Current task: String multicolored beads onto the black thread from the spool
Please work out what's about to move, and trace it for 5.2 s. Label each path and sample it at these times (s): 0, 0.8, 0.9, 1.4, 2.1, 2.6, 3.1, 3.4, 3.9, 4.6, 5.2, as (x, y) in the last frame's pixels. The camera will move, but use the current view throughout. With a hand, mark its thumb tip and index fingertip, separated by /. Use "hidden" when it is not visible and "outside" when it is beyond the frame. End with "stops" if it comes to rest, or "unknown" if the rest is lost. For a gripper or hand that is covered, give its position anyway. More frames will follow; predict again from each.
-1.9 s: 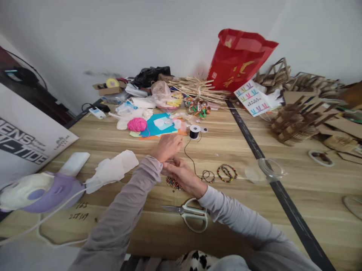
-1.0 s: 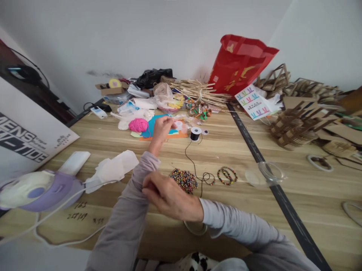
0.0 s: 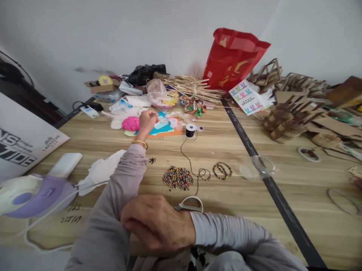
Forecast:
black thread: (192, 172) (192, 172) (192, 172) (192, 172) (192, 172) (192, 172) (192, 172) (192, 172) (189, 159) (193, 171) (193, 173)
left hand: (158, 116)/(160, 115) (225, 205)/(218, 204) (242, 227)/(241, 208) (259, 211)/(254, 217) (251, 188)/(249, 196) (216, 179)/(219, 183) (222, 192)/(232, 188) (223, 202)/(235, 204) (178, 174)/(177, 180) (177, 194)/(178, 199) (182, 210)/(185, 206)
right hand: (129, 226)/(122, 229) (201, 109)/(199, 115) (200, 103)/(198, 109) (189, 96)/(188, 99) (192, 90)/(191, 94) (189, 75)/(186, 79) (175, 74)/(166, 85) (158, 55)/(154, 68) (183, 178)/(182, 178) (191, 189)/(191, 190) (196, 188)/(197, 191)

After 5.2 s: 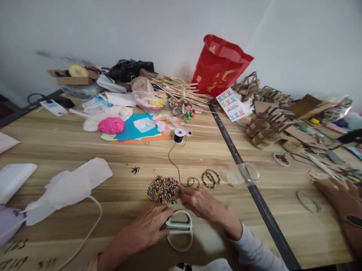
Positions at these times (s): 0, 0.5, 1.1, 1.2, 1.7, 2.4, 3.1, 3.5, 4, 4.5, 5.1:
black thread: (182, 184) (181, 178) (178, 168) (179, 170) (182, 183) (182, 184) (186, 181) (185, 180) (185, 179) (183, 176) (183, 177)
left hand: (169, 230)/(172, 224) (174, 211)/(174, 216) (184, 191)/(182, 186) (182, 193)/(178, 191) (180, 189)/(178, 192) (174, 184)/(175, 183) (174, 191)/(175, 194) (173, 193)/(174, 196) (171, 192)/(173, 196) (167, 187)/(169, 189) (172, 194)/(172, 198)
right hand: (185, 202)/(186, 204) (187, 182)/(187, 184) (177, 189)/(177, 189) (174, 192)/(173, 193) (195, 179)/(193, 177) (197, 182)/(197, 181) (203, 194)/(199, 191) (191, 184)/(190, 184) (176, 196)/(175, 195) (183, 189)/(180, 190) (175, 203)/(176, 192)

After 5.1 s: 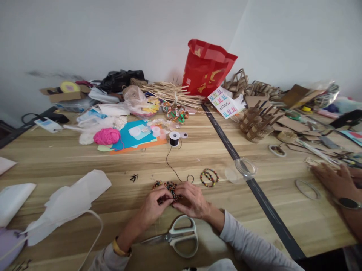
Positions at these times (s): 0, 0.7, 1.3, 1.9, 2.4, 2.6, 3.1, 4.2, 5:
left hand: (171, 198)/(171, 202) (171, 196)/(174, 199) (170, 198)/(171, 202) (169, 196)/(170, 201) (170, 197)/(171, 201) (169, 197)/(171, 202) (155, 179)/(156, 180) (158, 184)/(160, 187) (159, 177)/(160, 179)
right hand: (174, 206)/(174, 196) (177, 200)/(174, 200) (175, 201)/(174, 200) (176, 200)/(173, 200) (175, 200)/(173, 199) (175, 200)/(172, 200) (176, 197)/(175, 200) (177, 196)/(175, 198) (179, 193)/(176, 194)

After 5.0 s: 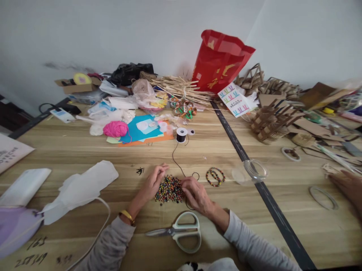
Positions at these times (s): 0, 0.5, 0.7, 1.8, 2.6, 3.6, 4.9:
black thread: (185, 176) (185, 174) (185, 175) (188, 179) (192, 182) (186, 176) (186, 176)
white-handled scissors: (178, 231) (178, 231) (178, 231) (178, 231) (179, 238) (179, 244) (179, 244)
left hand: (165, 172)/(166, 174) (172, 183)/(175, 184) (172, 184)/(176, 184) (164, 176)/(166, 179) (162, 171)/(165, 175) (170, 189)/(170, 188) (171, 189)/(170, 192)
right hand: (185, 189)/(182, 191) (182, 188)/(180, 190) (181, 191)/(179, 193) (194, 180)/(194, 183) (182, 234)/(181, 239) (175, 190)/(174, 192) (176, 191)/(175, 192)

